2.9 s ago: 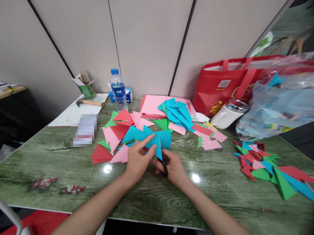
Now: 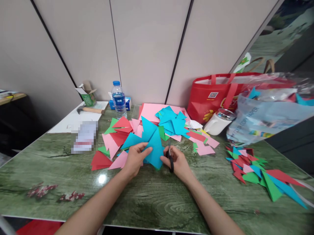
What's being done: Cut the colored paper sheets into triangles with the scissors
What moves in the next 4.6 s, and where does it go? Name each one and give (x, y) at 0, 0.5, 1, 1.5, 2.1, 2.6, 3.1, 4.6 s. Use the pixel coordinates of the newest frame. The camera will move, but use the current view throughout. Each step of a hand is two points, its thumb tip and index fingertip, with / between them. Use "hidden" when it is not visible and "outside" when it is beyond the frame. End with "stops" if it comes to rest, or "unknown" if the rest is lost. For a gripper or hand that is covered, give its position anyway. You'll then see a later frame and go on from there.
black-handled scissors: (171, 159) (180, 151) (167, 162) (159, 168) (157, 169) (160, 169) stops
large creased blue paper sheet: (153, 144) (163, 156) (145, 142) (147, 139) (147, 140) (149, 140) (150, 142) (150, 143)
left hand: (155, 148)/(155, 148) (154, 145)/(151, 147) (150, 142)/(144, 151) (147, 141)/(142, 145) (146, 140)/(142, 141) (148, 141)/(145, 144) (151, 145)/(150, 151) (153, 146)/(152, 153)
right hand: (160, 158)/(166, 154) (168, 153)/(172, 148) (159, 166)/(156, 156) (151, 175)/(148, 155) (150, 177)/(146, 168) (149, 174)/(153, 170) (153, 174)/(154, 173) (151, 173)/(151, 168)

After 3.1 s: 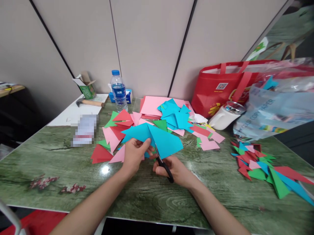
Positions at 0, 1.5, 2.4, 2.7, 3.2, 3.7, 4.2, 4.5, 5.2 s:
left hand: (152, 139)/(151, 145) (154, 141)/(153, 148) (154, 139)/(153, 148) (154, 139)/(153, 149) (154, 139)/(154, 148) (153, 138)/(153, 149) (153, 138)/(154, 149) (154, 139)/(154, 150) (156, 141)/(156, 153)
right hand: (154, 170)/(155, 168) (152, 169)/(152, 163) (151, 167)/(159, 172) (152, 166)/(157, 169) (154, 168)/(154, 158) (154, 163)/(156, 162) (154, 163)/(157, 166) (153, 165)/(155, 161) (155, 163)/(157, 158)

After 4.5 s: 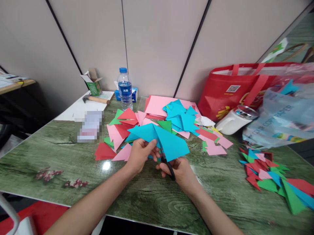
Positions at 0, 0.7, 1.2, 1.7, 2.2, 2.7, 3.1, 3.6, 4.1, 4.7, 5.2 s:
large creased blue paper sheet: (156, 136) (157, 138) (156, 139) (156, 140) (155, 140) (155, 141) (156, 146) (156, 148) stops
left hand: (160, 140)/(159, 151) (162, 142)/(160, 154) (155, 136)/(153, 143) (158, 141)/(155, 149) (158, 141)/(155, 149) (155, 137)/(150, 143) (157, 140)/(153, 144) stops

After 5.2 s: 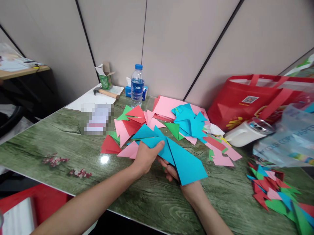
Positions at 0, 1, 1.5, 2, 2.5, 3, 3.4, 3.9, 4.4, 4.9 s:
black-handled scissors: hidden hidden hidden (179, 177) (178, 172) (178, 172) (178, 171) (178, 169) (177, 164) (177, 164)
right hand: (164, 166)/(163, 164) (166, 165)/(166, 166) (163, 168)/(163, 167) (160, 166)/(161, 164) (161, 162)/(162, 155) (163, 167)/(164, 159) (161, 165)/(165, 157) (165, 167)/(167, 163) stops

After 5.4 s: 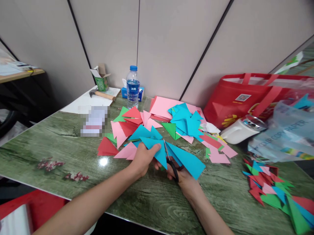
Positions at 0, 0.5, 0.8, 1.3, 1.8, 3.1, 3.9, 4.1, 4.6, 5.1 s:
black-handled scissors: (170, 163) (176, 159) (170, 164) (165, 189) (180, 159) (197, 157) (191, 155) (176, 164) (171, 166) (172, 165)
large creased blue paper sheet: (159, 151) (156, 146) (155, 138) (168, 149) (165, 142) (179, 146) (163, 164) (159, 172) (159, 177) (158, 179)
blue folded paper wedge: (188, 161) (192, 156) (179, 151) stops
left hand: (163, 144)/(160, 150) (162, 142)/(158, 151) (150, 129)/(157, 142) (165, 145)/(159, 136) (162, 139)/(156, 141) (170, 150)/(169, 148) (159, 138)/(161, 142) (164, 142)/(166, 150) (166, 150)/(160, 159) (168, 151)/(163, 161)
right hand: (163, 166)/(166, 160) (167, 160)/(170, 157) (162, 170)/(166, 164) (163, 208)/(155, 189) (166, 163)/(173, 154) (186, 150)/(194, 151) (180, 152)/(184, 146) (166, 166)/(168, 155) (166, 168)/(163, 164) (166, 168)/(166, 167)

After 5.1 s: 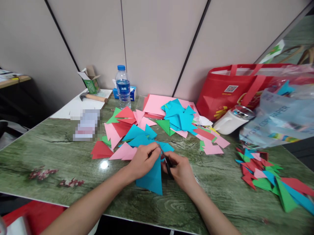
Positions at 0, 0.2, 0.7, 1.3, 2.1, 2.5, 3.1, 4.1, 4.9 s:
black-handled scissors: (167, 162) (168, 161) (166, 161) (168, 163) (170, 159) (165, 166) (165, 164) (185, 151) (180, 153)
large creased blue paper sheet: (152, 177) (152, 177) (152, 177) (154, 177) (154, 172) (154, 177) (153, 179) (165, 157) (166, 145)
left hand: (160, 148)/(156, 159) (160, 149)/(157, 159) (160, 149)/(156, 159) (161, 150)/(158, 159) (159, 142)/(156, 152) (159, 147)/(154, 157) (159, 148)/(154, 158) (163, 147)/(155, 154) (166, 150)/(158, 155)
right hand: (161, 165)/(161, 164) (159, 163)/(162, 161) (163, 163)/(160, 158) (162, 162)/(162, 161) (158, 163)/(163, 157) (156, 169)/(162, 166) (155, 166)/(162, 167) (169, 152)/(176, 147) (165, 155)/(172, 147)

